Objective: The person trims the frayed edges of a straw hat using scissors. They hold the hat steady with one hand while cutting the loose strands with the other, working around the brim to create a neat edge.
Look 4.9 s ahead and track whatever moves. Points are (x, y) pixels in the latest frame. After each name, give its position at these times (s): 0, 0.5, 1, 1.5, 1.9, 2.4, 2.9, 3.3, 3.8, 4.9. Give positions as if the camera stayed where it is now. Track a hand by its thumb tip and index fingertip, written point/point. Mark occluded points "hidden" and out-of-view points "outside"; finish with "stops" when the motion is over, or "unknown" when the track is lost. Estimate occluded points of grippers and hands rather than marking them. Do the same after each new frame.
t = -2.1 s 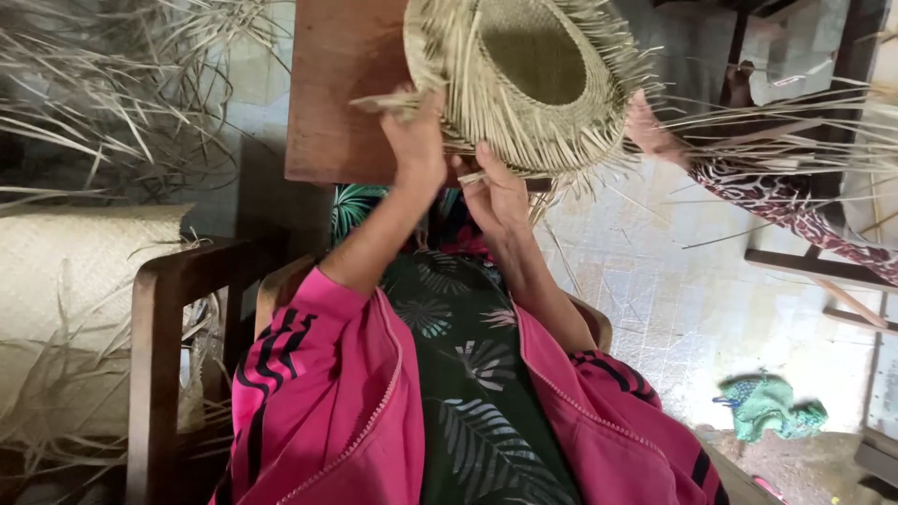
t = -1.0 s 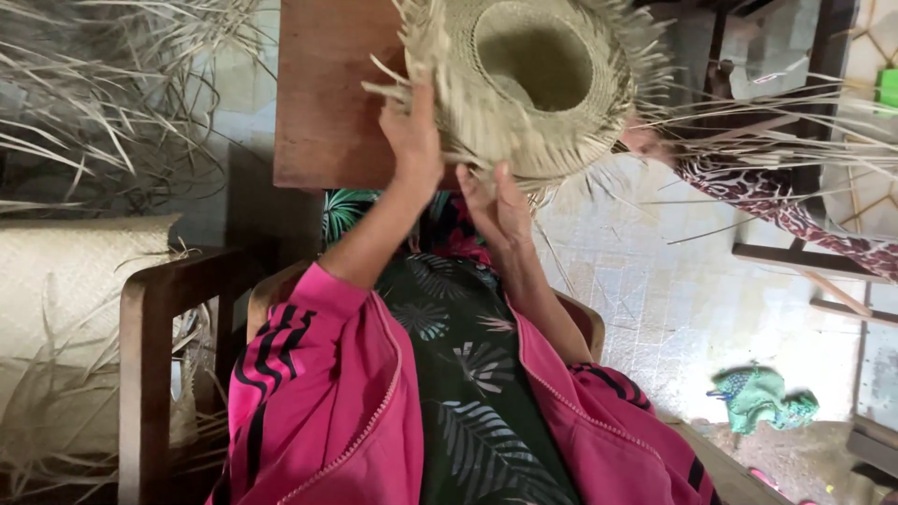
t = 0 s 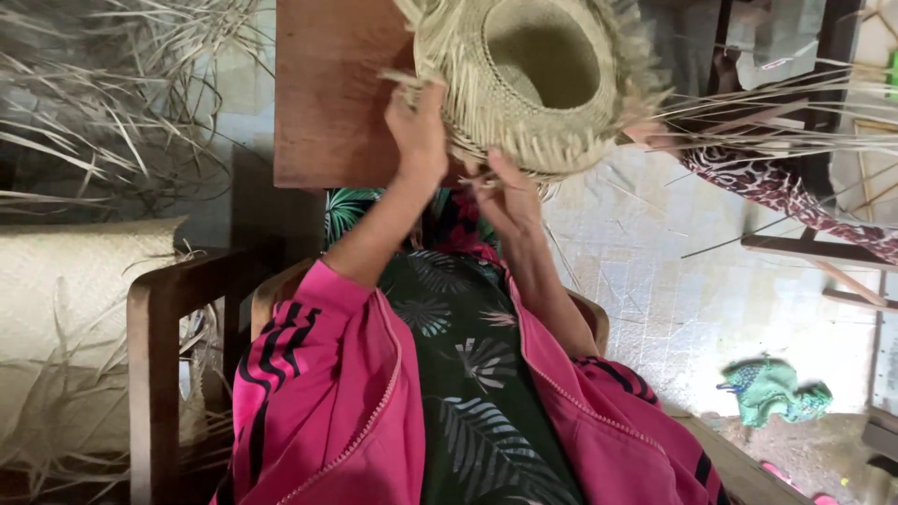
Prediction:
woven straw hat: (526, 77) (528, 75) (537, 77) (424, 32) (437, 76) (407, 65) (386, 48) (393, 39) (381, 44) (379, 39)
left hand: (437, 82)/(431, 81) (444, 74)/(423, 106) (446, 59)/(443, 64) (435, 55)/(434, 54) (469, 211)/(452, 170) (466, 152)/(473, 138) (435, 124)/(436, 97) (446, 110)/(445, 99) (403, 112)/(409, 108) (379, 98)/(387, 99)
right hand: (488, 152)/(489, 149) (500, 150)/(496, 147) (508, 154)/(508, 153) (459, 200)/(438, 195) (535, 166)/(534, 162) (477, 85)/(474, 55) (441, 88)/(453, 54) (452, 41)/(455, 3) (427, 76)/(457, 53) (423, 84)/(446, 51)

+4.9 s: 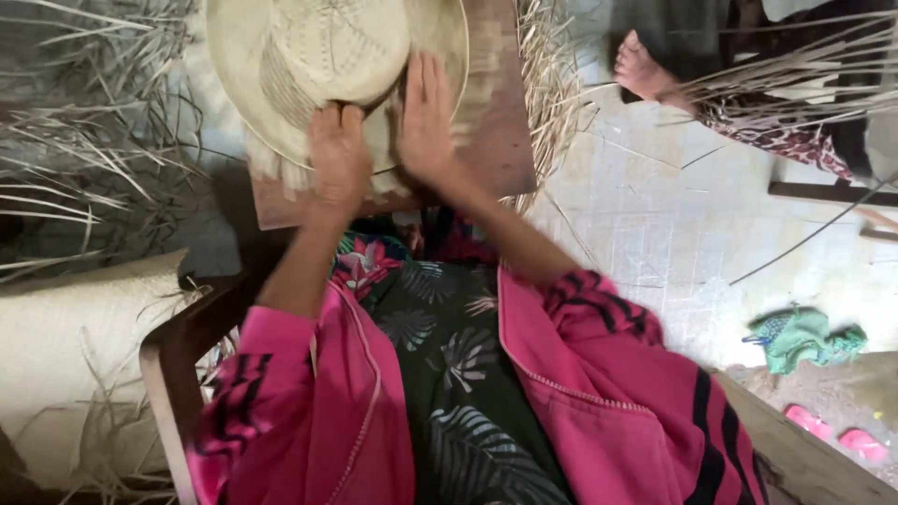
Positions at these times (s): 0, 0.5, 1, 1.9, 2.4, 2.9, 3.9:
left hand: (347, 121)/(356, 121) (377, 112)/(382, 106) (337, 116)/(341, 110) (375, 125)/(383, 102) (351, 114)/(346, 114) (342, 113)/(346, 105) (338, 106)/(340, 101)
right hand: (394, 94)/(415, 50) (407, 34)/outside (415, 71)/(429, 27) (442, 35)/(423, 7) (390, 108)/(407, 66) (420, 26)/(404, 6) (434, 28)/(434, 26)

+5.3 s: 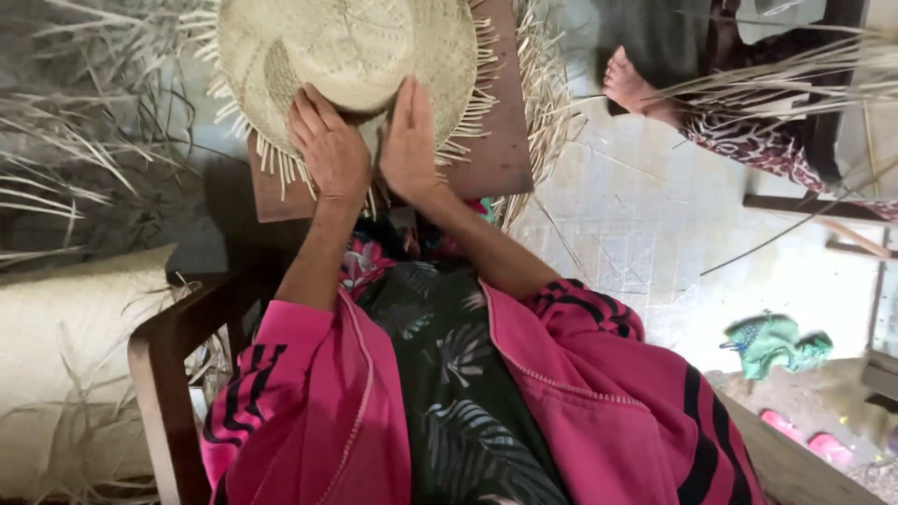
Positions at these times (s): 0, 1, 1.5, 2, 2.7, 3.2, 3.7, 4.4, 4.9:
woven straw hat: (348, 59) (355, 80) (509, 10) (564, 27) (375, 91) (369, 117) (369, 117) (369, 117) (374, 130)
black and yellow scissors: hidden hidden hidden hidden hidden (356, 238) (396, 228) (384, 225) (424, 185)
left hand: (330, 114)/(304, 86) (413, 173)/(380, 142) (320, 244)/(318, 246) (239, 298)/(242, 298) (338, 394)/(324, 381) (368, 231)/(359, 228) (390, 247)/(393, 237) (411, 232)/(398, 219) (390, 196)/(410, 165)
right hand: (385, 120)/(407, 79) (391, 181)/(383, 151) (472, 125)/(480, 100) (516, 126)/(529, 101) (395, 168)/(389, 148) (392, 179)/(380, 179) (401, 195)/(397, 201) (492, 151)/(484, 149) (447, 187)/(452, 190)

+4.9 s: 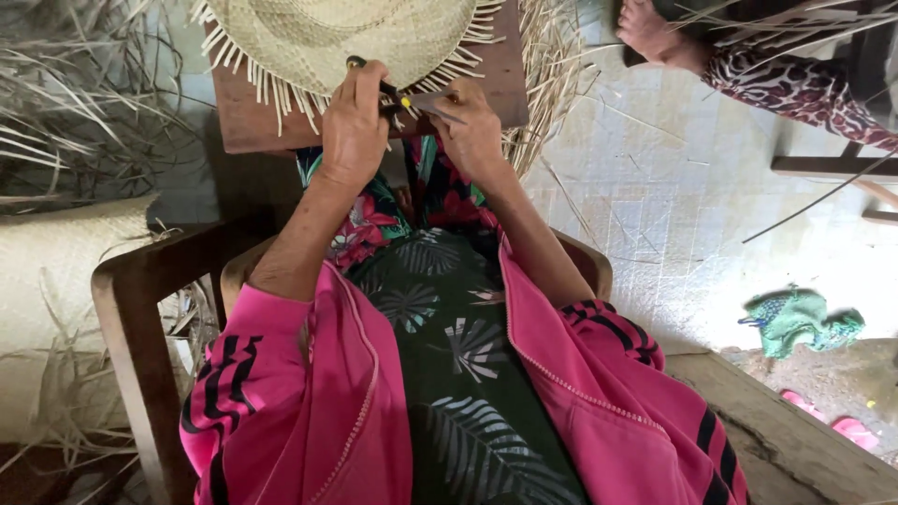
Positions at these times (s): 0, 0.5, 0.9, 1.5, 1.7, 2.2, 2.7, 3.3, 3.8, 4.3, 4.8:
woven straw hat: (344, 31) (343, 9) (367, 34) (399, 10) (402, 8) outside (348, 10) outside (367, 5) (374, 2) (377, 12)
black and yellow scissors: (403, 101) (356, 60) (333, 96) (334, 55) (343, 57) (316, 68) (334, 140) (293, 196) (294, 158) (314, 142) (335, 122)
left hand: (367, 116)/(385, 73) (374, 65)/(344, 36) (374, 104)/(335, 79) (373, 130)/(345, 79) (386, 85)/(382, 50) (387, 102)/(337, 43) (390, 197)/(364, 117) (282, 263)/(301, 241) (278, 218)/(291, 213) (298, 207)/(306, 204) (325, 178)/(288, 199)
right hand: (431, 109)/(436, 113) (488, 109)/(467, 114) (430, 104)/(426, 97) (458, 74)/(458, 64) (436, 81)/(440, 95) (423, 59)/(405, 63) (381, 99)/(398, 121) (395, 93)/(444, 88) (400, 91)/(418, 130) (420, 86)/(421, 94) (406, 92)/(425, 120)

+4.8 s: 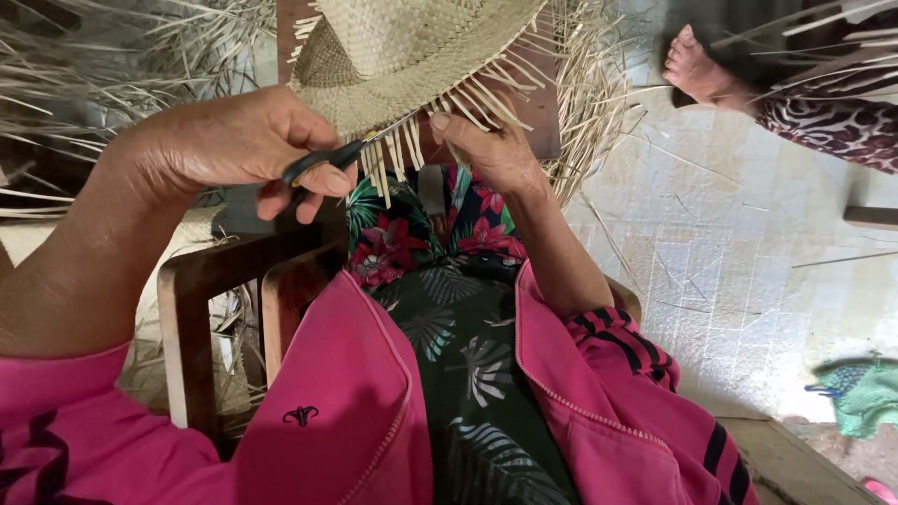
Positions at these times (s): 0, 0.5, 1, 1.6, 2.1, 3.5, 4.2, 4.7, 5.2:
woven straw hat: (410, 49) (413, 41) (412, 45) (412, 49) (416, 38) (412, 45) (426, 28) (428, 38) (415, 42)
black and yellow scissors: (362, 140) (350, 160) (351, 146) (363, 129) (343, 148) (368, 118) (424, 50) (390, 52) (374, 83)
left hand: (348, 189)/(315, 205) (330, 213)/(336, 214) (335, 200)/(306, 211) (346, 178)/(318, 194) (312, 204)/(292, 215) (341, 163)/(328, 177) (389, 84)/(397, 44) (382, 99)/(380, 61) (386, 156)/(361, 146)
right hand: (432, 119)/(449, 145) (454, 98)/(457, 119) (461, 92)/(435, 95) (427, 126)/(427, 142) (425, 124)/(436, 159) (487, 103)/(434, 101) (414, 132)/(431, 156) (459, 111)/(447, 131) (444, 108)/(432, 120)

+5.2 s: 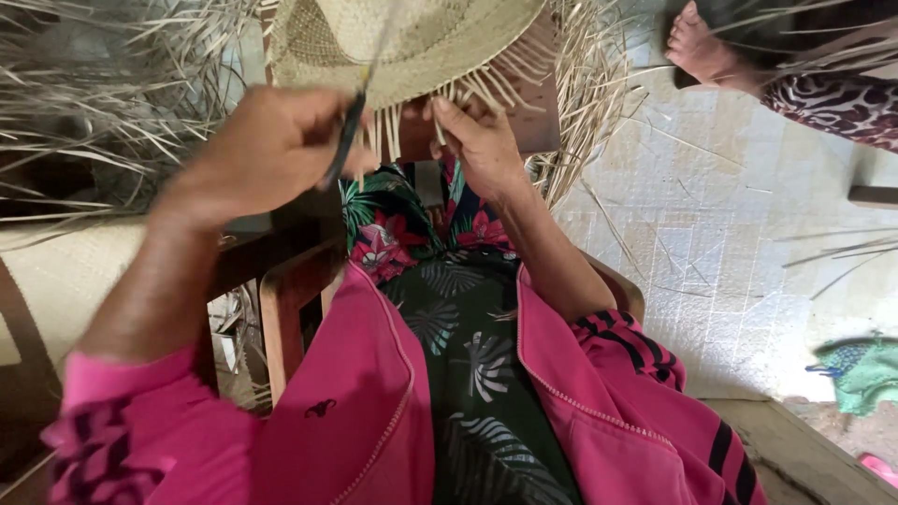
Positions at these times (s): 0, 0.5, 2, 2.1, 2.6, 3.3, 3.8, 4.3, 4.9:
woven straw hat: (404, 35) (396, 40) (407, 52) stops
black and yellow scissors: (362, 84) (340, 165) (349, 154) (353, 154) (373, 140) (352, 154) (355, 149) stops
left hand: (378, 160)/(351, 149) (329, 220)/(293, 237) (323, 207)/(295, 219) (329, 204)/(301, 215) (359, 185)/(325, 201) (326, 201)/(297, 212) (331, 201)/(303, 211) (334, 200)/(306, 209) (337, 195)/(311, 204)
right hand: (437, 104)/(425, 117) (423, 117)/(433, 135) (433, 129)/(433, 146) (431, 132)/(431, 151) (424, 134)/(413, 158) (426, 140)/(480, 119) (427, 138)/(419, 140) (432, 136)/(421, 137) (432, 140)/(445, 122)

